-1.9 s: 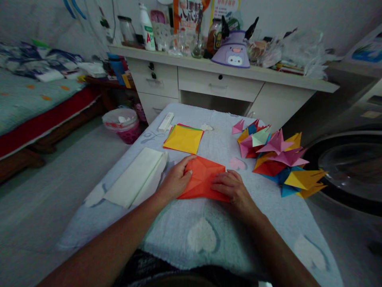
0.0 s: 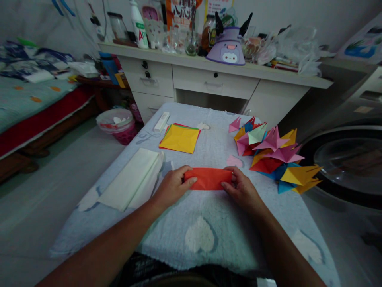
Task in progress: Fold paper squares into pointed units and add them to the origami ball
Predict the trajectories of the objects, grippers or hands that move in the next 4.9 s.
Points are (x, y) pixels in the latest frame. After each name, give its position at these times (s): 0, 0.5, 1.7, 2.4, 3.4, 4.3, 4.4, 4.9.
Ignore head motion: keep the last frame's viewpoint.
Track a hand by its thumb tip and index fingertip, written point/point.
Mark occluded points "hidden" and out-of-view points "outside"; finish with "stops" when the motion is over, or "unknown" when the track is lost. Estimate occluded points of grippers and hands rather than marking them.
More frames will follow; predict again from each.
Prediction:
left hand: (196, 178)/(195, 178) (192, 178)/(193, 169) (196, 171)/(196, 173) (196, 171)/(195, 172) (193, 168)/(193, 172) (192, 173)/(193, 171) (191, 172)/(196, 165) (200, 182)/(199, 181)
right hand: (223, 183)/(222, 173) (221, 183)/(227, 162) (230, 173)/(232, 178) (233, 172)/(234, 174) (233, 170)/(233, 174) (225, 174)/(227, 179) (226, 174)/(227, 176) (221, 179)/(219, 178)

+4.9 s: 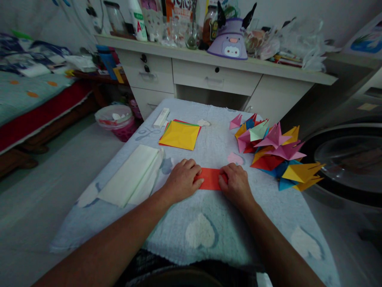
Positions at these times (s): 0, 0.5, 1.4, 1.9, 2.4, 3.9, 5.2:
orange paper square: (209, 179) (210, 179) (208, 179) (209, 179) (211, 180) (213, 172) (212, 169)
left hand: (201, 179)/(199, 178) (197, 186)/(200, 179) (187, 186)/(200, 183) (197, 187)/(201, 176) (201, 179)/(203, 164) (195, 182)/(204, 182) (194, 177)/(200, 173)
right hand: (221, 176)/(220, 175) (205, 183)/(220, 176) (229, 187)/(235, 160) (228, 179)/(228, 166) (231, 176)/(233, 177) (229, 172)/(232, 170) (233, 175)/(229, 171)

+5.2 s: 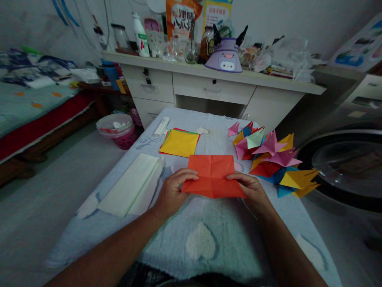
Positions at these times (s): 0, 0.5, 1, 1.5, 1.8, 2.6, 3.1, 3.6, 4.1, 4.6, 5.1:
orange paper square: (211, 177) (211, 173) (210, 173) (210, 182) (211, 184) stops
left hand: (194, 185)/(199, 182) (196, 182)/(192, 173) (195, 180)/(192, 180) (193, 179)/(191, 179) (194, 180)/(191, 179) (193, 180)/(191, 179) (194, 179)/(190, 173) (195, 177)/(192, 176) (193, 176)/(191, 178) (192, 175)/(191, 181) (191, 178)/(191, 182)
right hand: (232, 182)/(228, 179) (228, 184)/(226, 183) (232, 180)/(229, 176) (230, 179)/(233, 178) (230, 179)/(232, 167) (231, 178)/(233, 183) (231, 178)/(233, 184) (231, 178)/(233, 183) (230, 178)/(232, 183) (226, 177)/(229, 185) (224, 178)/(227, 184)

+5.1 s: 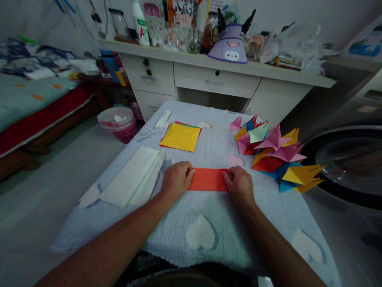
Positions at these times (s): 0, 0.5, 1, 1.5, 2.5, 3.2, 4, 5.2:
orange paper square: (209, 179) (209, 180) (208, 180) (208, 180) (208, 180) (208, 180) (209, 180) (213, 169)
left hand: (192, 171)/(191, 175) (192, 172)/(193, 172) (193, 175)/(198, 177) (200, 182)/(198, 175) (194, 188)/(197, 178) (195, 192)/(197, 167) (195, 184)/(199, 172) (197, 181)/(203, 182)
right hand: (225, 172)/(228, 179) (224, 173)/(227, 174) (224, 176)/(218, 175) (207, 180)/(220, 175) (225, 187)/(237, 164) (232, 180)/(232, 163) (230, 177)/(233, 178) (230, 172)/(233, 162)

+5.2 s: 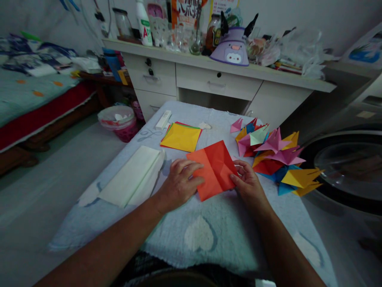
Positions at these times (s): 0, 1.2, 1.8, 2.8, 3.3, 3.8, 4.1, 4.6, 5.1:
left hand: (196, 182)/(202, 183) (195, 179)/(197, 180) (193, 180)/(195, 182) (190, 185)/(190, 187) (187, 185)/(188, 186) (187, 183)/(187, 185) (188, 182)/(187, 184) stops
right hand: (230, 173)/(233, 164) (222, 188)/(217, 174) (220, 188)/(214, 187) (215, 188)/(216, 194) (216, 190)/(217, 192) (217, 185)/(219, 193) (217, 184)/(221, 189) (220, 185)/(225, 191) (222, 182)/(224, 188)

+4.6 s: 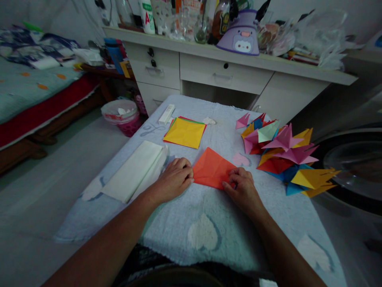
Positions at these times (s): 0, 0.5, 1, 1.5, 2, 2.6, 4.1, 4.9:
right hand: (224, 183)/(229, 189) (226, 180)/(228, 186) (226, 180)/(229, 185) (226, 179)/(229, 185) (225, 178)/(229, 184) (225, 179)/(229, 184) (207, 197)/(202, 185) (202, 200)/(202, 181)

